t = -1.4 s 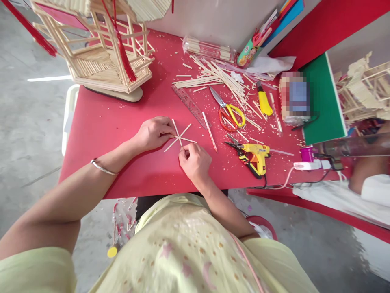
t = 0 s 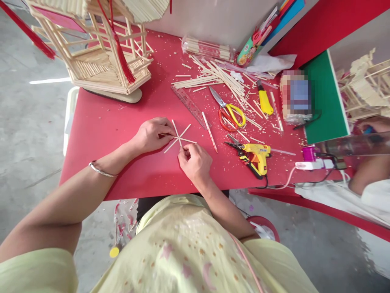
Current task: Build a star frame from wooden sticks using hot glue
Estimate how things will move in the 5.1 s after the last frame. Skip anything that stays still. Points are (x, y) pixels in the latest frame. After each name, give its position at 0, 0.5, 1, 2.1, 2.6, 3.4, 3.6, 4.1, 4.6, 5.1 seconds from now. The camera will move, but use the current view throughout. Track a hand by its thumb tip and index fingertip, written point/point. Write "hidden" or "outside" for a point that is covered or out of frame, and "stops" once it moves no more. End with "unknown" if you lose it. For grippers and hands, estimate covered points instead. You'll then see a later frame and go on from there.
left hand: (173, 136)/(176, 137) (174, 136)/(177, 137) (174, 132)/(174, 134) (164, 124)/(162, 128) (164, 125)/(165, 126) (167, 125)/(168, 129) stops
right hand: (182, 149)/(184, 152) (184, 150)/(183, 150) (189, 147)/(185, 144) (190, 148)/(185, 146) (189, 147)/(185, 144) (188, 146)/(184, 146) (189, 146)/(184, 145) (188, 146)/(184, 145) (196, 150)/(193, 148) (194, 151)/(190, 149)

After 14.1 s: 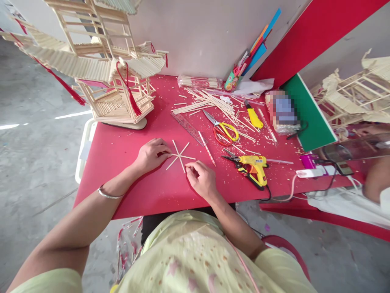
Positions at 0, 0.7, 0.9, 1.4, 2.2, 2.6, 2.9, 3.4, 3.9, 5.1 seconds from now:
left hand: (171, 153)/(170, 154) (171, 152)/(171, 153) (171, 153)/(171, 153) (171, 153)/(170, 153) (172, 153)/(171, 152) (171, 151)/(170, 152) (170, 149)/(169, 152) (169, 148)/(167, 150) (164, 140)/(158, 147) (163, 134)/(160, 140)
right hand: (189, 169)/(186, 168) (188, 169)/(185, 168) (189, 169)/(185, 167) (189, 173)/(189, 169) (185, 176)/(186, 171) stops

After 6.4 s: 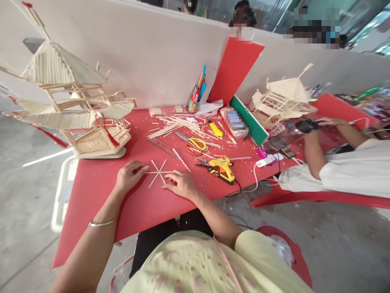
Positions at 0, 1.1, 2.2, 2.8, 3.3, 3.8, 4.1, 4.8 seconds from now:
left hand: (147, 167)/(146, 168) (150, 172)/(148, 172) (151, 176)/(148, 180) (152, 172)/(151, 172) (153, 173)/(150, 176) (153, 173)/(152, 175) (154, 173)/(152, 174) (157, 174)/(158, 170)
right hand: (161, 189)/(164, 178) (162, 187)/(167, 183) (172, 173)/(171, 174) (162, 184)/(165, 180) (164, 181)/(166, 180) stops

